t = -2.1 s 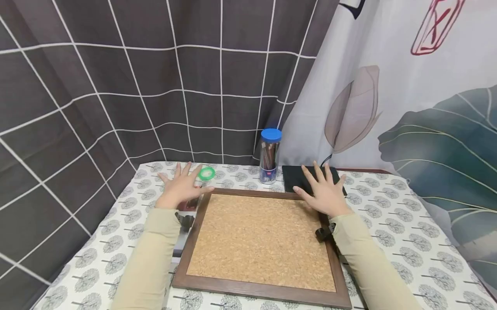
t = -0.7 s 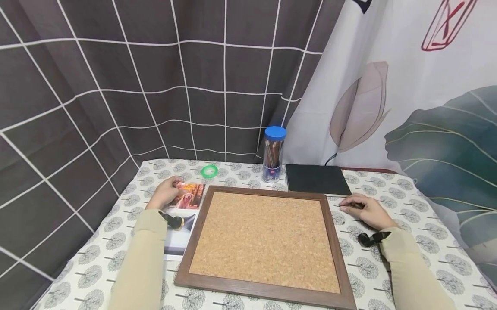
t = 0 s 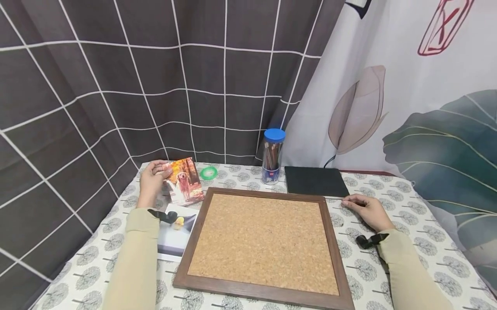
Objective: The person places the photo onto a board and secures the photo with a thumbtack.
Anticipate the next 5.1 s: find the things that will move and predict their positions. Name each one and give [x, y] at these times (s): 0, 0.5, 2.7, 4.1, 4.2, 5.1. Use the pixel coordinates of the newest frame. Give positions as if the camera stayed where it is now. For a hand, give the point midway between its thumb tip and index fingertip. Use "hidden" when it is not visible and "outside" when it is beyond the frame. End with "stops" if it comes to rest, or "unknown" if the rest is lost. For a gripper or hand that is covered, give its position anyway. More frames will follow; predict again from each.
dog photo with autumn leaves: [183, 181] [207, 178] [230, 224] stops
small thumbtack: [342, 202] [342, 201] hidden [235, 203] stops
left hand: [171, 166] [193, 167] [228, 204] stops

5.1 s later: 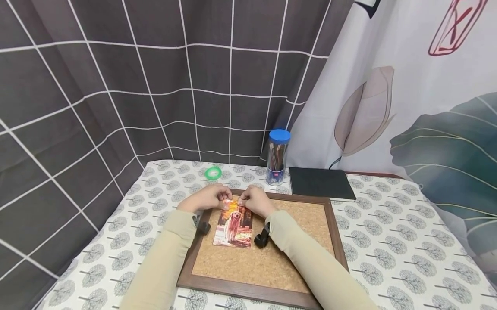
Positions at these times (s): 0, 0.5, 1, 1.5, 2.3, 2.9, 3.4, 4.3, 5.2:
left hand: [232, 205] [232, 204] [232, 205] [233, 205] [232, 205] [233, 205] [233, 205] [231, 205] [179, 212]

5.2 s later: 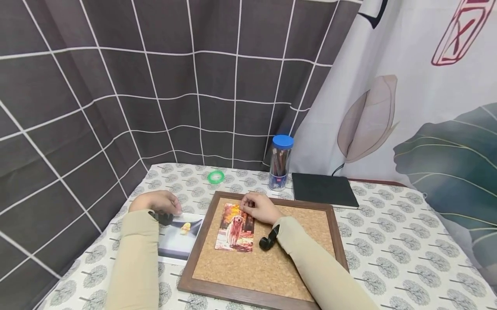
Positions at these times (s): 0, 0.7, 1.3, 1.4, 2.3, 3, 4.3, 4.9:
white-bordered yellow duck photo: [179, 235] [180, 231] [193, 205] [199, 200] [280, 219] [277, 227] stops
small thumbtack: hidden hidden hidden hidden hidden [347, 232] [349, 224] [346, 219]
left hand: [182, 214] [183, 211] [191, 183] [196, 179] [272, 196] [273, 208] stops
right hand: [243, 208] [243, 209] [243, 208] [243, 208] [341, 217] [353, 231] [354, 224] [355, 222]

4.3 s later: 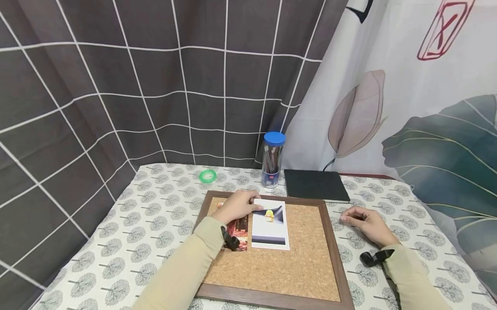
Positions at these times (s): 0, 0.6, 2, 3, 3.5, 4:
small thumbtack: [341, 219] [338, 214] [264, 203] [269, 204] stops
right hand: [346, 219] [347, 216] [269, 203] [273, 206] stops

